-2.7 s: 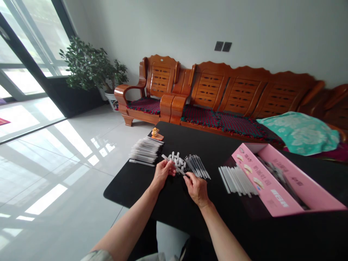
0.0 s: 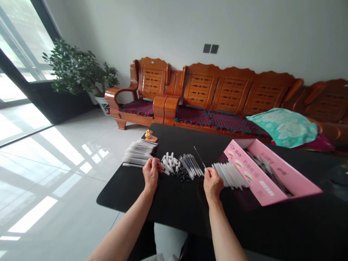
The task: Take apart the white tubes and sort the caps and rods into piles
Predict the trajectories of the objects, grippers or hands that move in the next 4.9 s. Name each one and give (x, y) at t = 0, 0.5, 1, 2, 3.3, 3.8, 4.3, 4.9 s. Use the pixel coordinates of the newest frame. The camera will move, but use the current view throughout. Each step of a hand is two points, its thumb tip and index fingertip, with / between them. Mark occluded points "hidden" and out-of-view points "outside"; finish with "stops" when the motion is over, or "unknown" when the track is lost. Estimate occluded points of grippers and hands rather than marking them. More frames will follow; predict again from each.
white translucent pen tube: (157, 162) (160, 164) (162, 163) (172, 176) (170, 181) (219, 175) hidden hidden
thin pen refill rod: (200, 157) (225, 171) (196, 167) hidden hidden hidden hidden hidden
small white pen cap: (154, 157) (153, 156) (156, 156) (168, 168) (161, 164) (164, 165) (165, 165) hidden
left hand: (156, 159)/(159, 161) (161, 160)/(162, 161) (163, 160)/(165, 160) (169, 164)/(172, 167) (163, 160)/(165, 162) (168, 165)/(167, 165) (168, 165)/(167, 164) (142, 169)/(144, 166)
right hand: (209, 169)/(207, 170) (232, 182)/(231, 183) (202, 173)/(201, 175) (174, 176)/(170, 184) (172, 182)/(170, 188) (220, 172)/(221, 175) (209, 166)/(209, 167) (191, 170)/(191, 170)

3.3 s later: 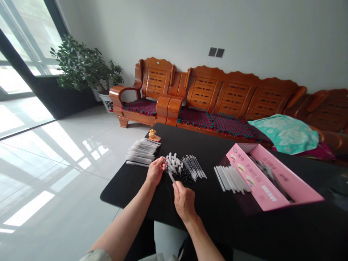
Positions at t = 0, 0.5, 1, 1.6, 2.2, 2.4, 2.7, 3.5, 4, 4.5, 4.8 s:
white translucent pen tube: (173, 181) (221, 178) hidden hidden hidden hidden hidden hidden hidden hidden hidden
white translucent pen tube: (138, 164) (138, 164) (138, 164) (139, 165) (160, 168) (172, 166) (173, 164) (170, 166) stops
small white pen cap: hidden hidden hidden (129, 164) (152, 165) (163, 160) (164, 157) (160, 157) stops
left hand: (167, 160)/(169, 162) (171, 165)/(170, 165) (171, 166)/(170, 165) (145, 167)/(147, 165) (169, 170)/(171, 170) (177, 170)/(181, 169) (173, 164)/(175, 166) (169, 162)/(171, 165) stops
right hand: (175, 183)/(172, 188) (223, 175)/(222, 178) (212, 169)/(211, 170) (194, 171)/(193, 172) (184, 176)/(183, 171) (184, 176)/(182, 174) (184, 176)/(183, 172) (181, 177)/(179, 177) stops

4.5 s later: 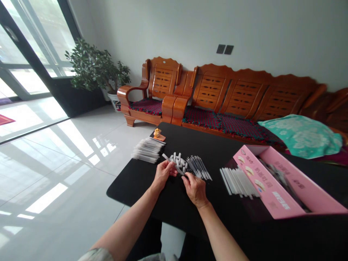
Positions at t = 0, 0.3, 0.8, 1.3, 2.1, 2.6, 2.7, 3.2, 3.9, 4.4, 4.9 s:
white translucent pen tube: (174, 165) (174, 165) (174, 165) (168, 162) (173, 164) (166, 162) (167, 162) (169, 162) (181, 172) (183, 177) (181, 173)
thin pen refill rod: hidden hidden hidden hidden (184, 174) (214, 175) (228, 176) (216, 171) (215, 165) stops
small white pen cap: (165, 156) (165, 156) (165, 156) (160, 156) (164, 156) (160, 157) (161, 157) (161, 155) (175, 165) stops
left hand: (174, 162)/(175, 165) (174, 162)/(175, 165) (174, 162)/(176, 165) (170, 160)/(171, 163) (173, 162)/(175, 164) (167, 159)/(169, 161) (168, 160)/(170, 161) (172, 161)/(173, 163) (176, 164)/(178, 162) (177, 165)/(180, 166) (176, 163)/(178, 165)
right hand: (185, 177)/(184, 175) (184, 177)/(185, 175) (185, 176)/(185, 175) (189, 176)/(188, 175) (187, 176)/(185, 178) (221, 186)/(220, 189) (233, 188)/(232, 191) (221, 182)/(221, 185) (184, 176)/(182, 177) (184, 177)/(177, 179) (182, 176)/(179, 181)

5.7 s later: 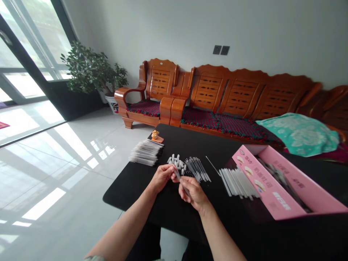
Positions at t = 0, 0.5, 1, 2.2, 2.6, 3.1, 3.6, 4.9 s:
white translucent pen tube: (181, 182) (197, 179) (234, 181) hidden hidden hidden hidden hidden
thin pen refill rod: (214, 167) (214, 167) (214, 167) (214, 165) (210, 164) (204, 169) hidden hidden
left hand: (175, 168)/(177, 170) (174, 166)/(175, 167) (178, 175)/(179, 167) (181, 169)/(183, 163) (180, 168)/(182, 163) (177, 165)/(180, 162) (149, 159)/(153, 153) (149, 166)/(155, 159)
right hand: (181, 178)/(174, 183) (198, 181)/(196, 180) (234, 178)/(236, 178) (216, 171)/(216, 174) (214, 170)/(215, 171) (208, 166)/(207, 167) (203, 165)/(204, 164) (203, 166)/(202, 166)

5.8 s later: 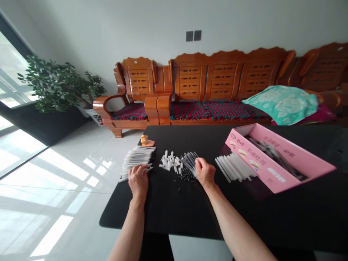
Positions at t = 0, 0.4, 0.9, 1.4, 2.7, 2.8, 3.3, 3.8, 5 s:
white translucent pen tube: (141, 171) (142, 170) (169, 161) (169, 163) (169, 163) (168, 163) (169, 163) (168, 163) (160, 162)
small black pen tip: hidden hidden hidden hidden hidden hidden hidden (182, 167) (191, 164)
left hand: (144, 170)/(148, 166) (148, 165)/(152, 161) (178, 167)/(184, 163) (168, 159)/(172, 161) (167, 159)/(171, 162) (166, 159)/(170, 162) (167, 159)/(170, 161) (166, 159)/(170, 161) (161, 158)/(165, 161)
right hand: (197, 161)/(196, 161) (197, 161)/(195, 161) (185, 167)/(184, 173) (184, 167)/(182, 173) (181, 170)/(181, 172) (182, 169)/(181, 173) (182, 169)/(181, 171) (182, 169)/(180, 170) (190, 166)/(190, 166)

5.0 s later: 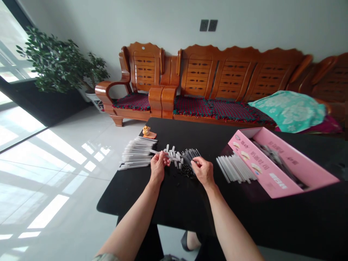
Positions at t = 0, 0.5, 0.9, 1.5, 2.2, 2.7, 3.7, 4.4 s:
white translucent pen tube: (162, 155) (168, 157) (160, 156) (178, 164) (181, 166) stops
thin pen refill rod: hidden (180, 162) (196, 158) hidden hidden hidden hidden hidden
left hand: (164, 152)/(167, 155) (168, 153)/(171, 156) (160, 151)/(163, 153) (176, 159)/(177, 158) (176, 158)/(180, 161) (174, 158)/(178, 160) stops
right hand: (192, 162)/(191, 163) (185, 165)/(182, 163) (201, 161)/(200, 164) (183, 166)/(183, 171) (183, 166)/(181, 173) (182, 165)/(177, 173) (180, 165)/(176, 173) (179, 166)/(176, 174)

